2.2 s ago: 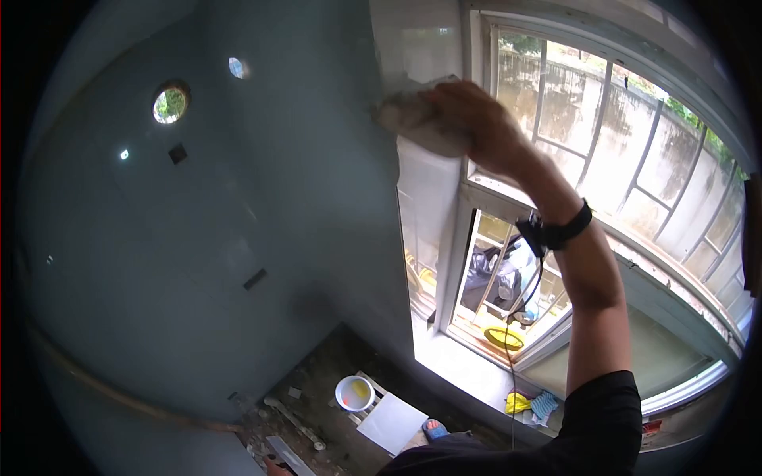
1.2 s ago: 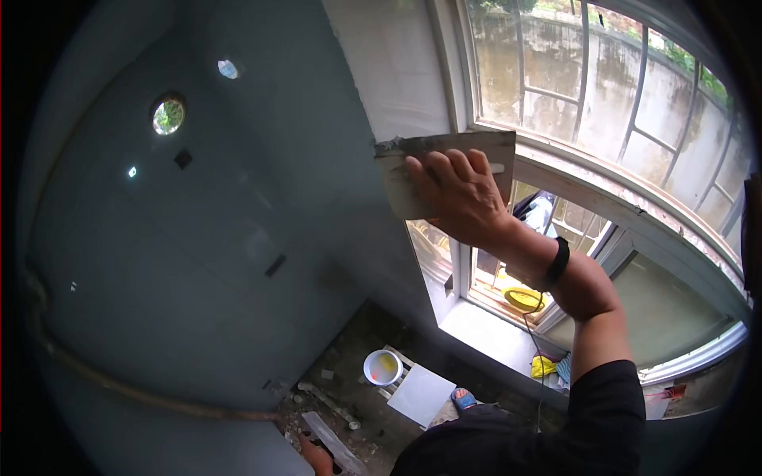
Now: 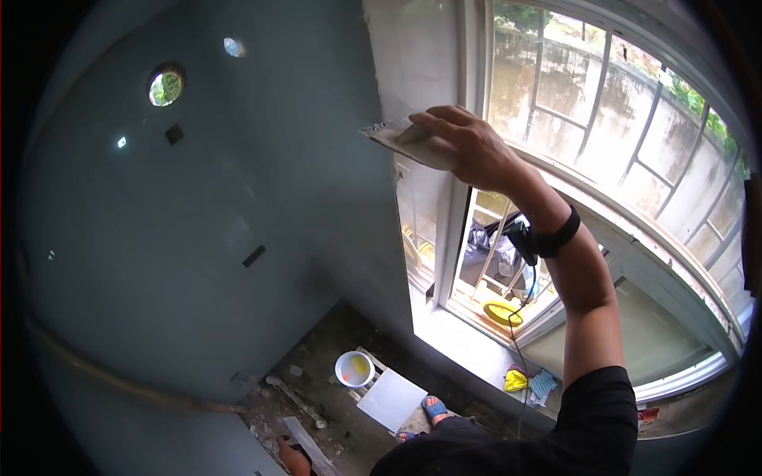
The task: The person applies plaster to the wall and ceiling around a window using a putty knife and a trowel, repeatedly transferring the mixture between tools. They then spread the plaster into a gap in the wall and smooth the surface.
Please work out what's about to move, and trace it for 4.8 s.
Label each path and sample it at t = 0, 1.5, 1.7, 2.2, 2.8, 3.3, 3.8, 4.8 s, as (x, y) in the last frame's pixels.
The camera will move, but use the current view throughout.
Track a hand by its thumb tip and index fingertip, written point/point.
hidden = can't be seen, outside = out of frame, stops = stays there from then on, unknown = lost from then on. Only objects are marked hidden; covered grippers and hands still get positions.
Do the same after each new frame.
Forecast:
wide flat putty knife: (414, 140) (369, 359) (392, 326) (387, 350) (433, 230) (401, 249) (378, 258) (420, 278)
rectangular steel trowel: (308, 446) (277, 377) (240, 366) (344, 312) (291, 391) (290, 417) (295, 426) (331, 419)
left hand: (289, 443)/(283, 437) (269, 359)/(290, 348) (234, 343)/(255, 327) (334, 305)/(313, 289) (280, 377)/(271, 370) (268, 402)/(269, 399) (274, 411)/(272, 408) (314, 405)/(309, 398)
right hand: (438, 147)/(414, 116) (390, 364)/(365, 355) (412, 336)/(388, 313) (411, 334)/(380, 328) (407, 265)/(415, 214) (376, 265)/(382, 235) (390, 290)/(383, 243) (428, 289)/(419, 274)

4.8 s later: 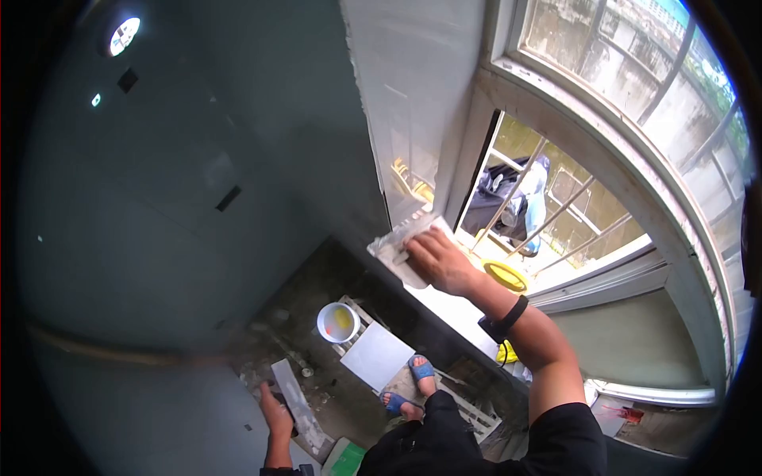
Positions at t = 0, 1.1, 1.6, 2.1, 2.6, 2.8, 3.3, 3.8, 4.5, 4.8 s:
wide flat putty knife: (411, 248) (370, 254) (419, 212) (419, 237) (443, 256) (437, 249) (385, 264) (416, 228) (400, 302) (396, 330)
rectangular steel trowel: (300, 408) (300, 424) (313, 413) (317, 406) (320, 395) (319, 397) (313, 412) (333, 398) (337, 359) (370, 323)
left hand: (280, 391)/(275, 383) (285, 411)/(280, 406) (302, 399)/(292, 391) (309, 398)/(296, 389) (313, 385)/(302, 376) (311, 386)/(302, 378) (303, 402)/(296, 396) (325, 388)/(316, 380) (332, 345)/(340, 339) (364, 312)/(373, 301)
right hand: (420, 264)/(410, 242) (356, 272)/(347, 250) (436, 227)/(417, 193) (430, 253)/(412, 235) (425, 283)/(410, 250) (414, 268)/(402, 240) (372, 276)/(360, 258) (433, 247)/(407, 223) (411, 323)/(402, 288) (397, 346)/(386, 320)

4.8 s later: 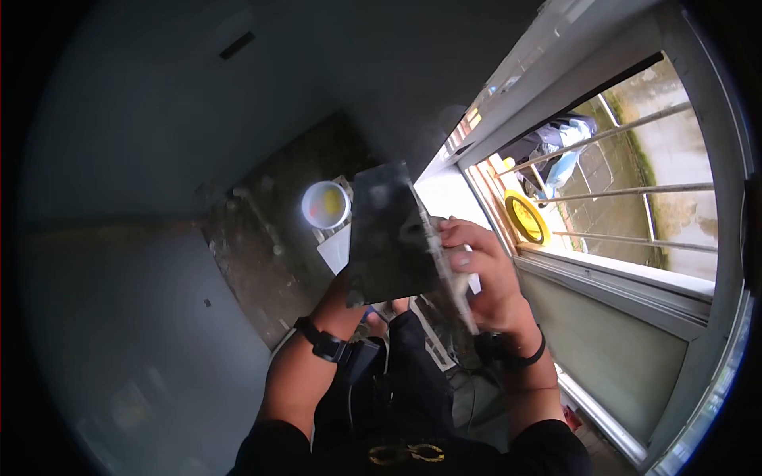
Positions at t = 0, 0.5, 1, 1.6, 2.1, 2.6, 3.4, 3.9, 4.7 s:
wide flat putty knife: (445, 271) (494, 227) (516, 120) (606, 280) (526, 390) (529, 334) (404, 372) (454, 205) (409, 115)
rectangular steel trowel: (391, 236) (327, 231) (262, 275) (282, 360) (250, 380) (142, 310) (309, 303) (244, 310) (226, 330)
left hand: (387, 217)/(404, 204) (325, 172)/(360, 165) (263, 247)/(291, 227) (302, 303)/(372, 321) (201, 327)/(280, 372) unknown
right hand: (432, 292)/(443, 255) (499, 264)/(498, 216) (510, 164)/(540, 120) (570, 317)/(588, 297) (458, 459)/(422, 463) (621, 319)/(554, 258) (482, 365)/(432, 295) (433, 227)/(470, 195) (367, 122)/(440, 112)

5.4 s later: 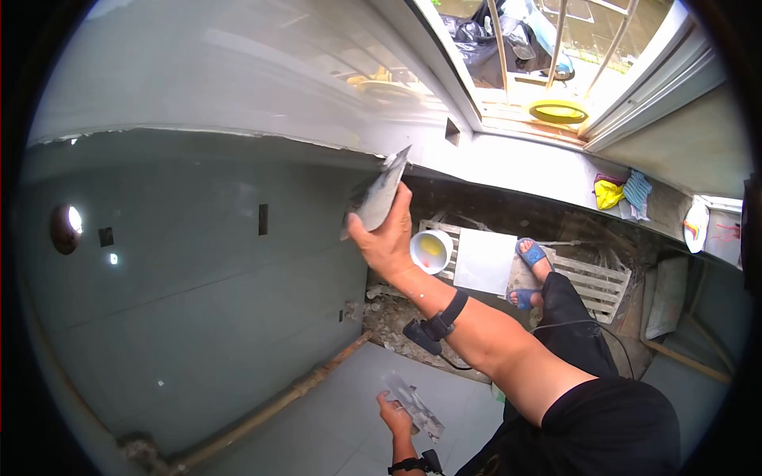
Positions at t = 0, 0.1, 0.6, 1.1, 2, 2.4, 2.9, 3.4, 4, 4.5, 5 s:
wide flat putty knife: (377, 194) (364, 195) (430, 204) (373, 204) (423, 204) (429, 191) (429, 202) (423, 190) (438, 195) (452, 213) (461, 189)
rectangular steel trowel: (412, 406) (412, 407) (419, 404) (420, 411) (424, 406) (427, 409) (427, 400) (432, 404) (437, 396) (434, 385) (443, 392)
left hand: (396, 405)/(388, 393) (396, 406)/(388, 394) (403, 403)/(396, 391) (402, 408)/(396, 397) (408, 402)/(402, 391) (412, 403)/(408, 392) (413, 398)/(407, 385) (416, 402)/(412, 388) (425, 389)/(416, 379) (418, 374)/(414, 367) (430, 381)/(426, 375)
right hand: (354, 217)/(390, 178) (339, 221)/(374, 182) (420, 217)/(442, 192) (359, 231)/(382, 189) (413, 225)/(434, 194) (414, 202)/(437, 186) (415, 218)/(437, 197) (404, 201)/(429, 186) (425, 206)/(449, 189) (450, 215)/(452, 203) (471, 184)/(469, 180)

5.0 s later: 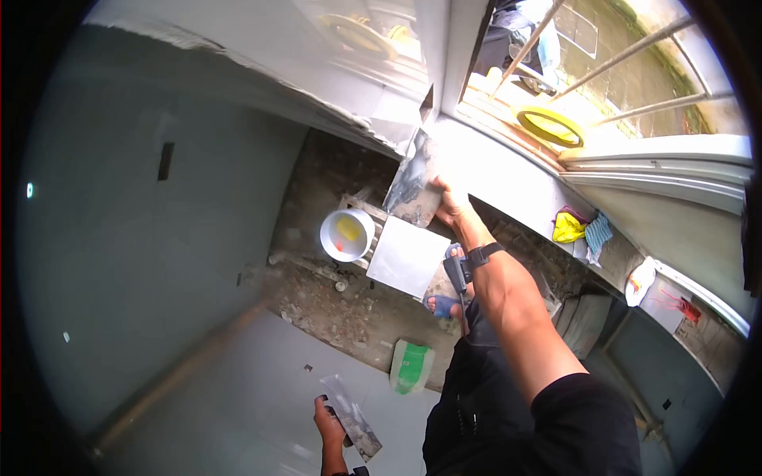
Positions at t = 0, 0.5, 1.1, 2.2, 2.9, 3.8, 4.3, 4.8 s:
wide flat putty knife: (416, 182) (422, 162) (413, 146) outside (344, 464) (435, 194) (417, 156) (423, 144)
rectangular steel trowel: (350, 418) (349, 411) (353, 410) (286, 440) (220, 448) (343, 372) (357, 364) (350, 360)
left hand: (335, 403)/(329, 396) (332, 402)/(325, 391) (334, 401)/(326, 392) (276, 448)/(291, 411) (194, 451)/(164, 405) (314, 352)/(329, 345) (333, 343)/(348, 339) (325, 336)/(339, 333)
right hand: (431, 179)/(429, 173) (443, 164)/(440, 149) (472, 115)/(447, 102) outside outside/(339, 432) (446, 198)/(446, 192) (416, 181)/(415, 167) (417, 169)/(418, 157)

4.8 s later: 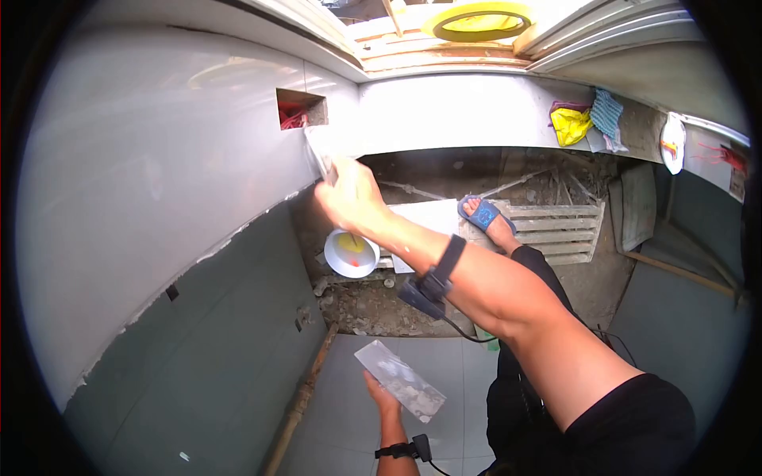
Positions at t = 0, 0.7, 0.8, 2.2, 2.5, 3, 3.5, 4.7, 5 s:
wide flat putty knife: (320, 155) (341, 185) (332, 197) (340, 319) (411, 359) (464, 329) outside (340, 136) (337, 159)
rectangular steel trowel: (400, 381) (404, 382) (404, 378) (367, 365) (363, 397) outside outside (355, 422) (360, 409)
left hand: (364, 371)/(379, 359) (371, 371)/(385, 359) (369, 367)/(382, 357) (356, 341)/(384, 325) (352, 367)/(383, 336) (295, 472)/(289, 454) outside (361, 400)/(363, 380) (369, 390)/(369, 371)
right hand: (328, 189)/(327, 170) (350, 188)/(337, 176) (359, 204)/(334, 176) (371, 312)/(325, 274) (449, 380)/(391, 397) (509, 358)/(474, 309) outside (361, 154)/(349, 130) (366, 178)/(344, 156)

